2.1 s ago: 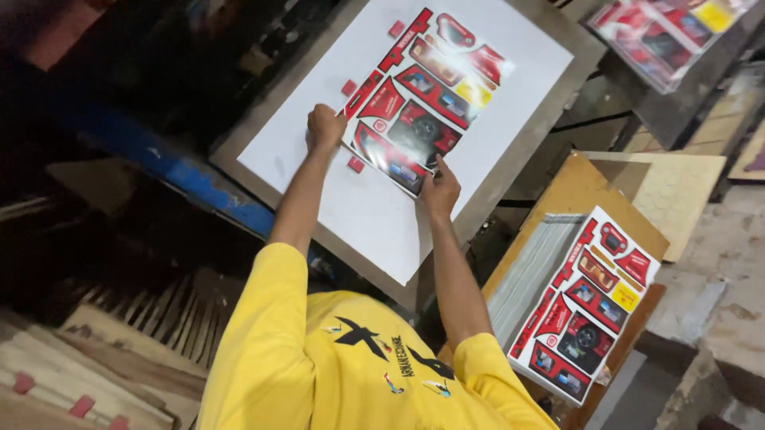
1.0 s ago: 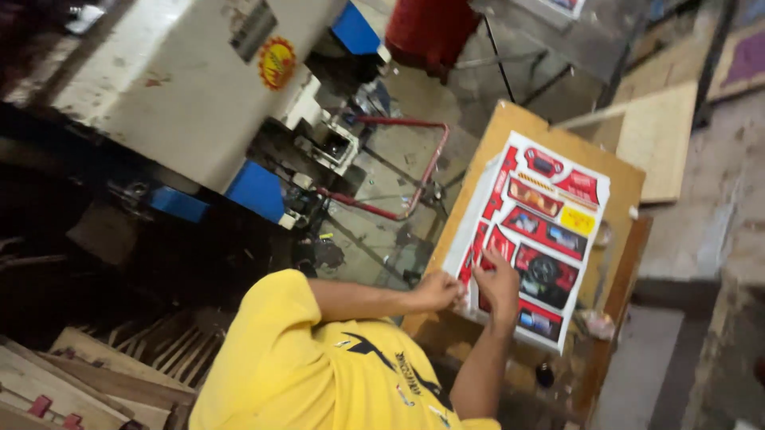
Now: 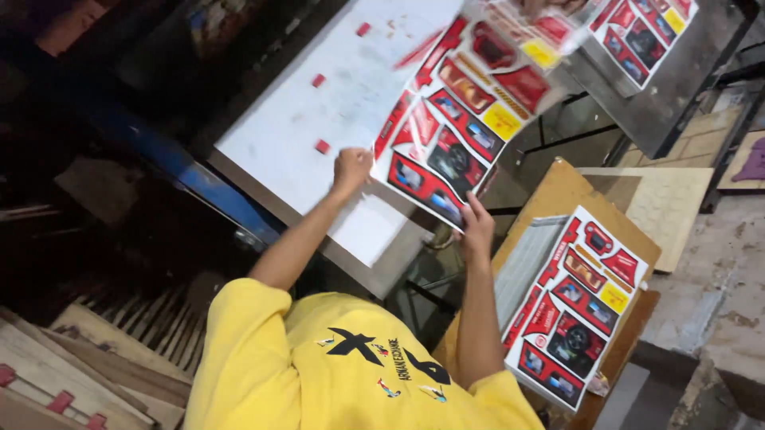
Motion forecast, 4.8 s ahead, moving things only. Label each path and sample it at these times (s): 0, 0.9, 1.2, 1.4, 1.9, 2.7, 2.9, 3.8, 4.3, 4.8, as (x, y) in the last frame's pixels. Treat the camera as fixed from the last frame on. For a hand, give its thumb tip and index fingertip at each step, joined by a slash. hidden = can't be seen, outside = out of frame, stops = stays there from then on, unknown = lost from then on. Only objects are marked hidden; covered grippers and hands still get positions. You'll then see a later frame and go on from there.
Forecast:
red car sticker sheet: (463, 119) (661, 67) stops
red car sticker sheet: (577, 307) (577, 307) (577, 307) (577, 307) (577, 298) (420, 116) (408, 109) hidden hidden (377, 76)
red car sticker sheet: hidden hidden hidden hidden hidden (577, 303) (577, 303) (577, 303) (585, 291) (521, 166)
left hand: (371, 151)/(369, 168) (429, 250)/(433, 254) (501, 365)/(501, 357) (529, 368)/(526, 368) (536, 328)/(533, 333) (346, 131)/(342, 135) (326, 127)/(320, 131) (520, 350)/(518, 344) (558, 339)/(545, 347) (442, 210)/(438, 216)
right hand: (464, 206)/(467, 191) (536, 322)/(566, 312) (538, 343)/(554, 325) (551, 342)/(565, 328) (589, 389)/(600, 388) (422, 186)/(436, 166) (410, 182)/(417, 164) (538, 342)/(556, 322) (582, 366)/(607, 367) (515, 256)/(528, 238)

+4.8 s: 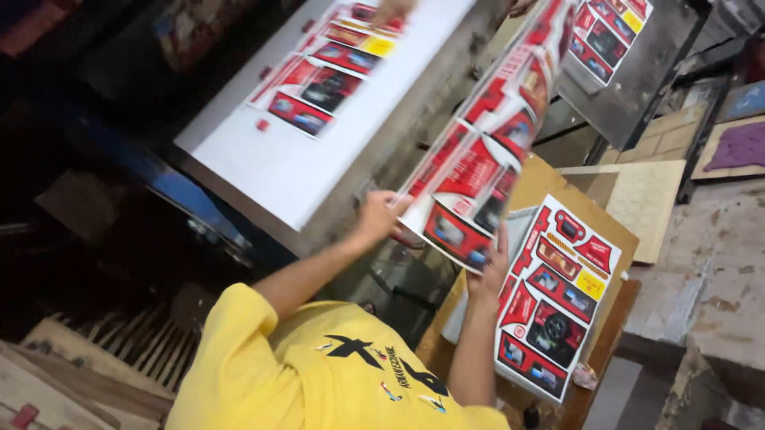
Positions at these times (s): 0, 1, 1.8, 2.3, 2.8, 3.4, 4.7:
red car sticker sheet: (484, 149) (436, 30) (436, 30) (436, 30) (436, 30) (436, 30) hidden
red car sticker sheet: (555, 299) (555, 299) (575, 285) (520, 213) (375, 119) (340, 68) (340, 68)
red car sticker sheet: hidden hidden hidden (556, 286) (556, 286) (556, 286) (549, 242)
left hand: (409, 200)/(407, 207) (358, 199)/(363, 209) (547, 328)/(530, 344) (487, 255)/(475, 261) (309, 137)/(302, 144) (316, 154)/(316, 146) (520, 261)/(531, 242)
right hand: (490, 242)/(501, 222) (505, 289)/(530, 278) (560, 340)/(571, 323) (508, 290)/(497, 287) (380, 186)/(395, 167) (488, 259)/(508, 245) (522, 308)/(517, 303)

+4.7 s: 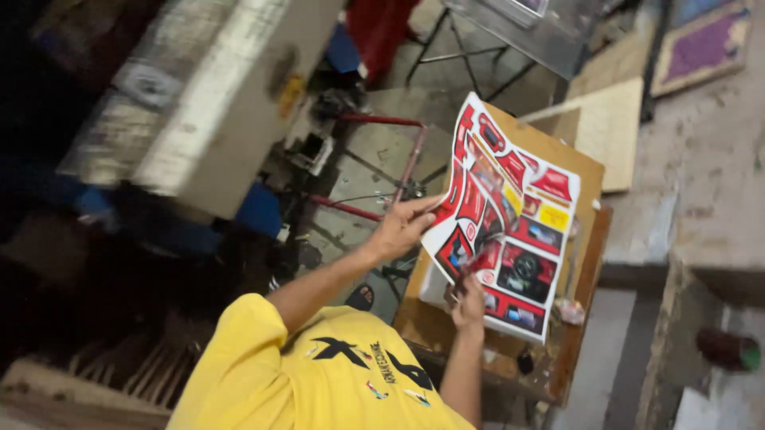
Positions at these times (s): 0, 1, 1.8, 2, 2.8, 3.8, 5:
red car sticker sheet: (476, 197) (262, 80) hidden hidden outside stops
red car sticker sheet: (532, 253) (532, 253) (532, 253) (525, 247) (396, 108) hidden hidden
red car sticker sheet: hidden hidden hidden hidden (501, 251) (501, 251) (418, 172)
left hand: (431, 217)/(441, 196) (163, 114)/(161, 123) (468, 300)/(471, 302) (477, 281)/(481, 291) (298, 161)/(301, 169) (262, 209)/(272, 211) (377, 198)/(381, 188)
right hand: (468, 274)/(462, 270) (320, 168)/(323, 143) (477, 282)/(489, 260) (492, 276)/(505, 260) (399, 195)/(411, 171) (449, 272)/(462, 251) (450, 233)/(443, 231)

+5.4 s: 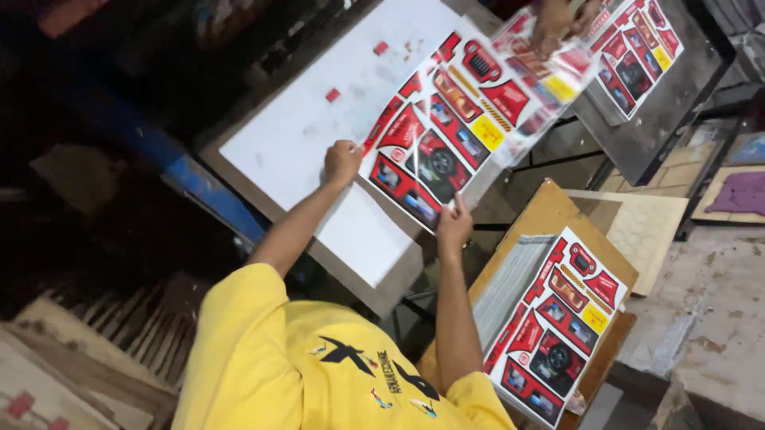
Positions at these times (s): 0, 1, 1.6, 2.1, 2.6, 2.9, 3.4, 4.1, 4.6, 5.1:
red car sticker sheet: (445, 131) hidden hidden (649, 90) (649, 90) (649, 90) (649, 90) (649, 90) (649, 90) hidden
red car sticker sheet: (556, 328) (556, 328) (574, 328) (552, 304) (413, 114) (403, 100) hidden hidden (656, 122) (656, 122)
red car sticker sheet: hidden hidden hidden (563, 331) (563, 331) (563, 331) (563, 331) (547, 317) (534, 254) (448, 141)
left hand: (361, 147)/(357, 150) (490, 365)/(489, 347) (528, 362)/(514, 372) (494, 310)/(502, 297) (337, 123)/(332, 128) (314, 119)/(308, 119) (456, 326)/(457, 327) (538, 371)/(540, 376) (511, 280)/(508, 282) (374, 144)/(369, 147)
right hand: (444, 207)/(458, 191) (514, 337)/(544, 322) (545, 354)/(554, 334) (519, 371)/(506, 360) (414, 188)/(425, 172) (433, 197)/(439, 181) (538, 350)/(566, 345) (568, 383)/(589, 370) (553, 324)/(554, 305) (449, 204)/(461, 191)

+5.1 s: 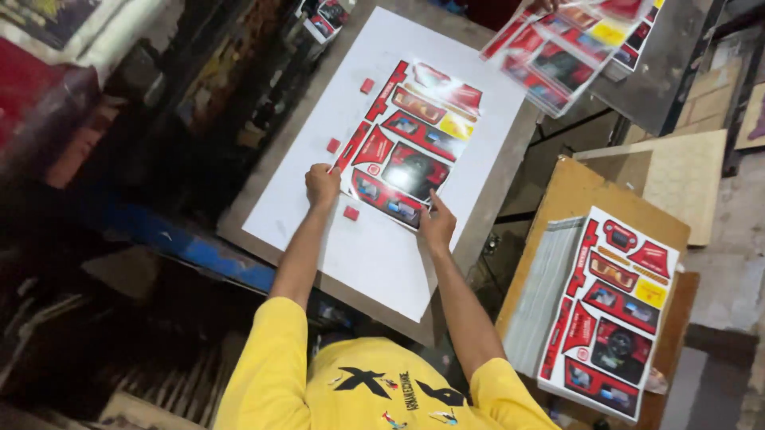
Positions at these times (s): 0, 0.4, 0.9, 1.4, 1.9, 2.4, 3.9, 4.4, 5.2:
red car sticker sheet: (410, 143) (385, 125) (385, 125) (385, 125) (385, 125) (385, 125) hidden hidden hidden
red car sticker sheet: (610, 313) (610, 313) (610, 313) (618, 295) (558, 242) (406, 133) hidden (449, 137) hidden
red car sticker sheet: hidden hidden hidden hidden (604, 298) (604, 298) (592, 278) (561, 211) (393, 142)
left hand: (339, 168)/(335, 172) (328, 169)/(326, 168) (545, 341)/(545, 339) (586, 346)/(577, 353) (516, 282)/(509, 272) (331, 156)/(330, 163) (545, 326)/(538, 331) (503, 245)/(502, 248) (302, 181)/(292, 184)
right hand: (425, 205)/(434, 189) (491, 244)/(491, 233) (571, 339)/(592, 319) (611, 349)/(630, 330) (565, 311)/(553, 296) (421, 196)/(444, 175) (588, 352)/(609, 343) (562, 298)/(565, 277) (429, 229)/(454, 200)

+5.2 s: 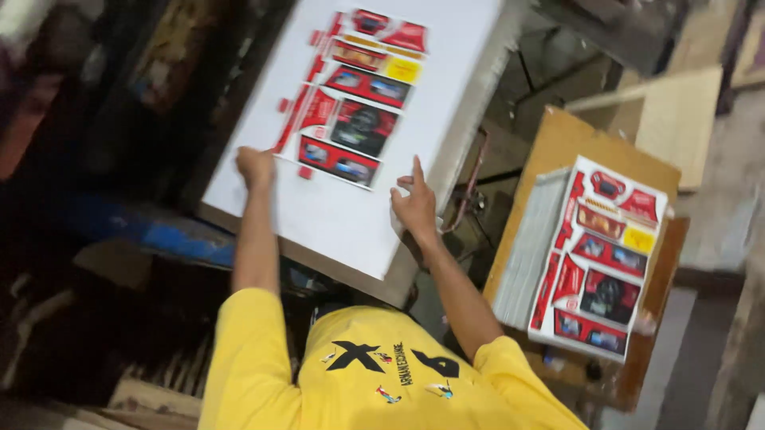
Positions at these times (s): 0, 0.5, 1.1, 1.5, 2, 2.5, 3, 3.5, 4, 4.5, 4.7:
red car sticker sheet: (600, 257) (600, 257) (600, 245) (583, 225) (374, 103) (310, 87) hidden hidden hidden (403, 26) (403, 26)
red car sticker sheet: hidden hidden hidden (570, 251) (570, 251) (570, 251) (570, 251) (522, 220) (518, 207) (391, 101) (356, 90)
left hand: (268, 148)/(257, 151) (440, 251)/(440, 248) (524, 284)/(523, 298) (529, 254)/(530, 261) (293, 146)/(295, 158) (241, 129)/(225, 132) (457, 259)/(458, 255) (496, 272)/(497, 281) (495, 254)/(501, 243) (296, 148)/(294, 155) (265, 127)/(260, 131)
right hand: (398, 189)/(422, 157) (518, 288)/(555, 264) (543, 283)/(561, 262) (557, 301)/(559, 293) (393, 190)/(401, 168) (381, 183)/(372, 166) (507, 277)/(530, 258) (517, 274)/(533, 253) (536, 293)/(536, 281) (405, 178)/(408, 163) (367, 164)/(375, 148)

